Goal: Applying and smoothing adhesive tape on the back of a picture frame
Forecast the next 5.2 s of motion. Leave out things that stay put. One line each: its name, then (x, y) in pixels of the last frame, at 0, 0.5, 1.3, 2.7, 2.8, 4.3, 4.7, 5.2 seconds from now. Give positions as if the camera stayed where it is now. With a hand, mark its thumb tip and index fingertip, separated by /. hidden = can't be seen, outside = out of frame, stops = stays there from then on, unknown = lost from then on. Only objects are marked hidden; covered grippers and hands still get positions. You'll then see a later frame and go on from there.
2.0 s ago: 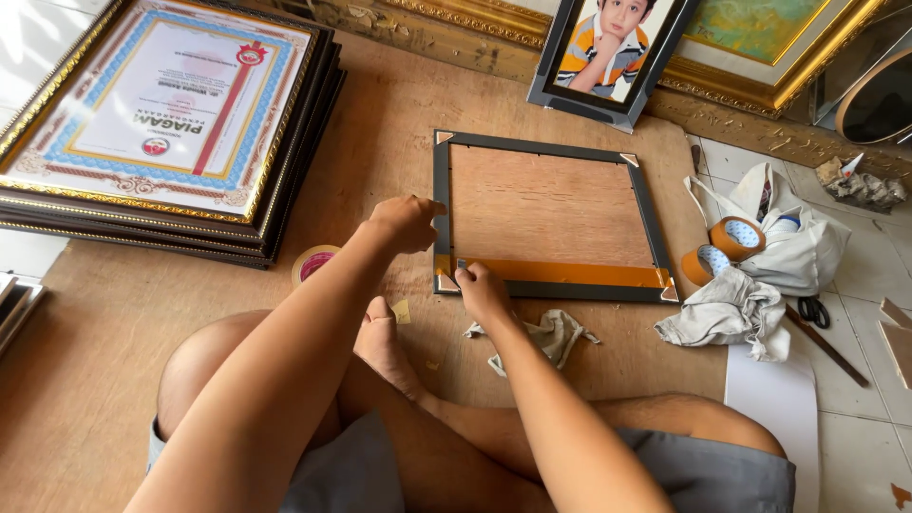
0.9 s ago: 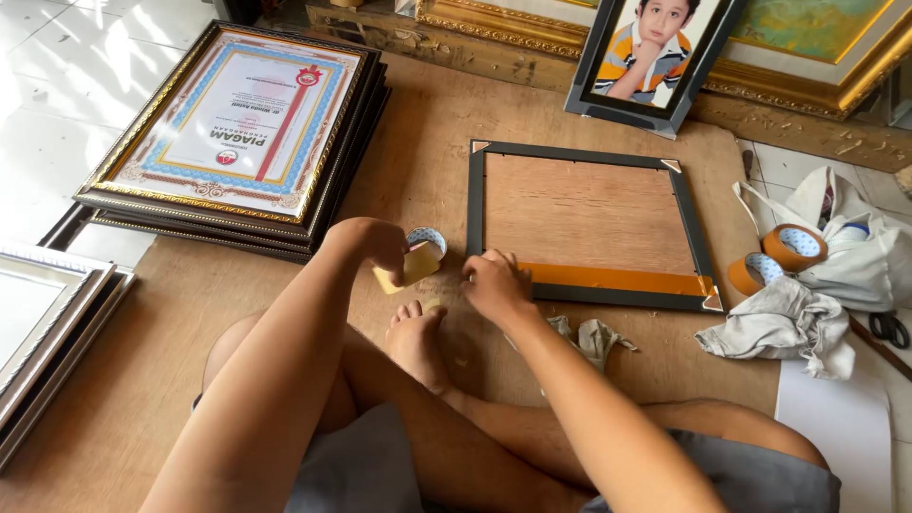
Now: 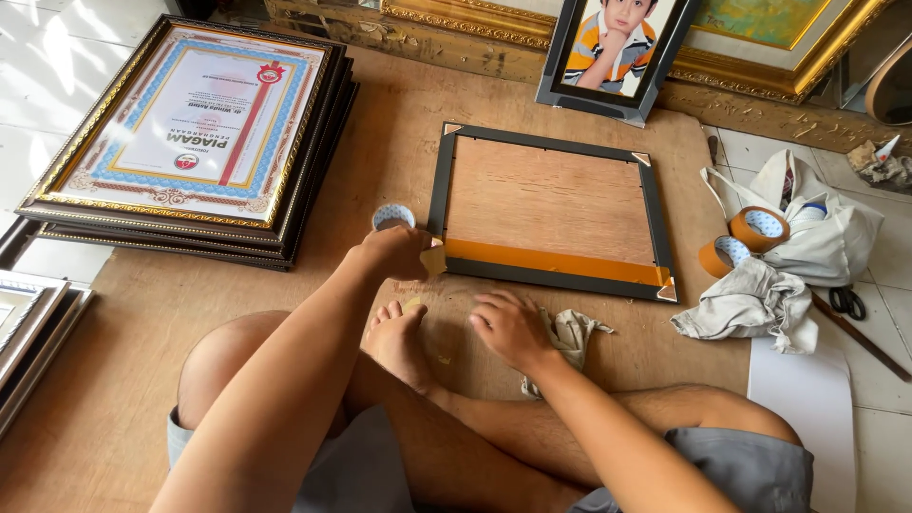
yellow tape roll with pink core: (426, 261) (444, 256) (470, 278) (396, 280) stops
left hand: (426, 277)/(430, 254) (450, 270)/(452, 249) (479, 290)/(482, 254) (456, 285)/(411, 262) (452, 286)/(409, 273) (450, 288)/(416, 266) stops
right hand: (472, 317)/(472, 317) (526, 316)/(529, 279) (556, 259)/(567, 242) (668, 297)/(669, 296) (667, 296)/(667, 295) (668, 295)/(669, 293) (666, 296)/(670, 293) (667, 295)/(674, 287)

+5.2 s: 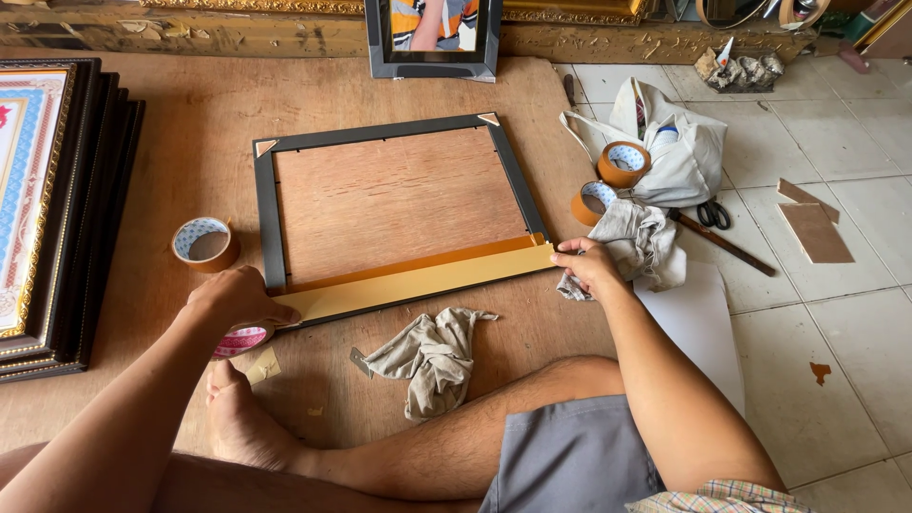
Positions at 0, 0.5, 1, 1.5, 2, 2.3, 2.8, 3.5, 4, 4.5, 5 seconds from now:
yellow tape roll with pink core: (241, 338) (243, 337) (243, 337) (246, 334) (244, 334) (246, 331) (252, 330) (251, 328) (252, 329) (238, 319) (233, 319)
small beige rag: (430, 358) (430, 358) (430, 358) (430, 358) (430, 358) (430, 358) (430, 358) (430, 358) (430, 358) (430, 358) (524, 282)
left hand: (302, 325)/(262, 309) (301, 326)/(263, 308) (302, 329)/(260, 305) (302, 323)/(262, 300) (304, 325)/(265, 303) (304, 325)/(267, 304) (304, 328)/(270, 301) (305, 325)/(269, 296) (306, 327)/(267, 295) (312, 322)/(281, 295) (312, 322)/(280, 293)
right hand: (553, 258)/(559, 247) (559, 266)/(558, 255) (549, 244)/(559, 256) (554, 242)/(556, 249) (561, 258)/(558, 246) (561, 257)/(560, 245) (561, 255)/(561, 244) (561, 254)/(560, 244) (561, 254)/(561, 243) (416, 348)/(450, 313) (517, 298)/(530, 261)

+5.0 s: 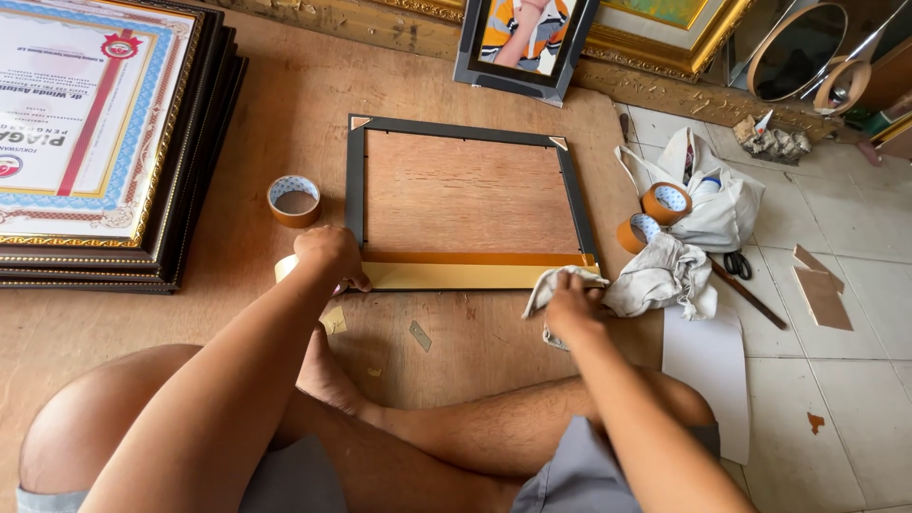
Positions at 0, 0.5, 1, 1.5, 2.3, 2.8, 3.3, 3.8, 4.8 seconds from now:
small beige rag: (559, 292) (422, 286) (594, 281) (586, 303) (592, 294) (593, 281) (594, 276) (593, 279) (417, 281)
right hand: (547, 306)/(564, 274) (409, 306)/(390, 274) (590, 289)/(589, 261) (583, 303)/(600, 288) (573, 301)/(594, 277) (584, 292)/(592, 262) (586, 287)/(587, 260) (570, 287)/(596, 261) (414, 311)/(390, 271)

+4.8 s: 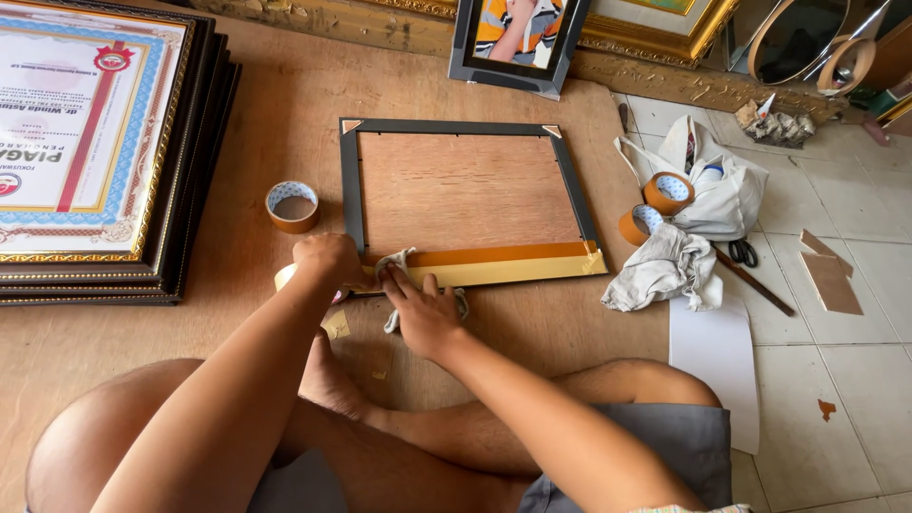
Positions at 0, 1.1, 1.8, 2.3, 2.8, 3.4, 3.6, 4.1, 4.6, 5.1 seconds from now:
yellow tape roll with pink core: (294, 281) (344, 277) (366, 248) (312, 282) (301, 271) (297, 274) (295, 272) (290, 269) stops
small beige rag: (412, 285) (476, 262) (471, 262) (478, 260) (480, 261) (413, 269) (409, 269) (403, 278) (389, 271) (404, 282)
left hand: (376, 288)/(341, 257) (381, 264)/(361, 253) (417, 222)/(395, 203) (351, 281)/(323, 255) (346, 282)/(350, 256) (344, 279)/(355, 254) (341, 277)/(355, 254) (340, 275)/(350, 253) (344, 274)/(342, 254) (342, 275)/(338, 255)
right hand: (410, 316)/(385, 276) (476, 291)/(461, 260) (467, 288)/(458, 256) (472, 291)/(470, 254) (474, 291)/(470, 254) (410, 293)/(383, 274) (410, 293)/(379, 273) (412, 296)/(383, 289) (389, 296)/(361, 281) (419, 299)/(396, 291)

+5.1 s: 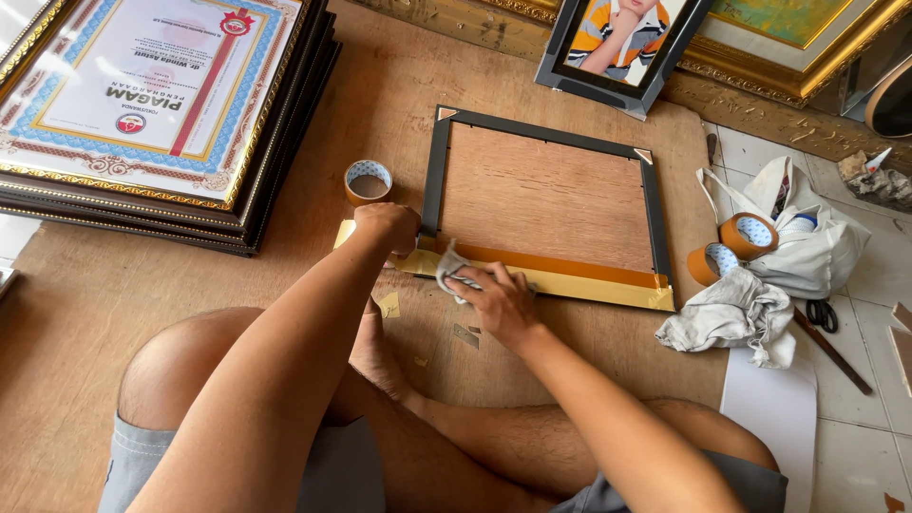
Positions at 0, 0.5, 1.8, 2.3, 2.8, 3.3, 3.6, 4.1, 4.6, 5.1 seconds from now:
yellow tape roll with pink core: (352, 238) (353, 237) (352, 237) (352, 237) (353, 239) (370, 242) (370, 242) (373, 240) (375, 241) (368, 245)
small beige rag: (460, 275) (461, 269) (446, 263) (444, 254) (447, 260) (540, 294) stops
small metal cutter blade: (466, 335) (466, 335) (466, 335) (466, 335) (466, 335) (466, 335) (464, 324) (464, 298) (447, 257) hidden
left hand: (403, 257)/(402, 237) (401, 257)/(401, 237) (400, 256)/(404, 239) (403, 256)/(405, 237) (401, 255)/(403, 241) (423, 260)/(424, 248) (424, 261)/(419, 238) (428, 253)/(424, 237) (431, 250)/(427, 236) (426, 259)/(422, 241)
right hand: (471, 295)/(450, 282) (473, 293)/(439, 272) (457, 290)/(429, 266) (451, 287)/(428, 263) (457, 287)/(434, 265) (538, 287)/(551, 280) (463, 337)/(467, 319) (458, 293)/(462, 289) (439, 268)/(442, 263) (434, 265)/(434, 271)

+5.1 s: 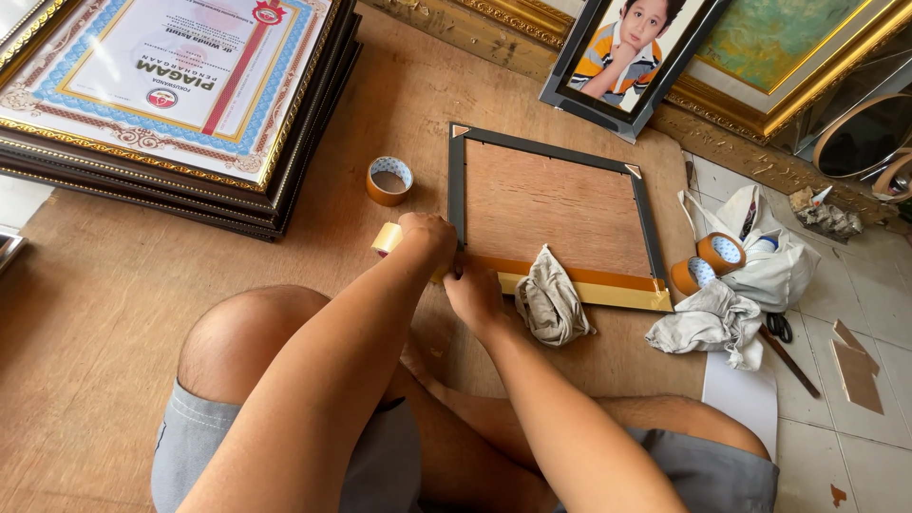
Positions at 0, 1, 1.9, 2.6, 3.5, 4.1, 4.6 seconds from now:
yellow tape roll with pink core: (388, 239) (387, 239) (388, 239) (388, 240) (390, 237) (455, 253) (519, 270)
small beige rag: (551, 299) (551, 299) (551, 299) (551, 299) (551, 299) (551, 299) (542, 345)
left hand: (445, 256)/(439, 239) (443, 256)/(437, 240) (444, 254)/(438, 241) (442, 256)/(437, 237) (442, 248)/(437, 235) (466, 235)/(454, 210) (506, 284)/(521, 256)
right hand: (454, 262)/(451, 268) (455, 256)/(451, 269) (455, 259)/(453, 268) (451, 261)/(450, 272) (452, 295)/(459, 308) (477, 286)/(485, 288) (553, 323)/(551, 331)

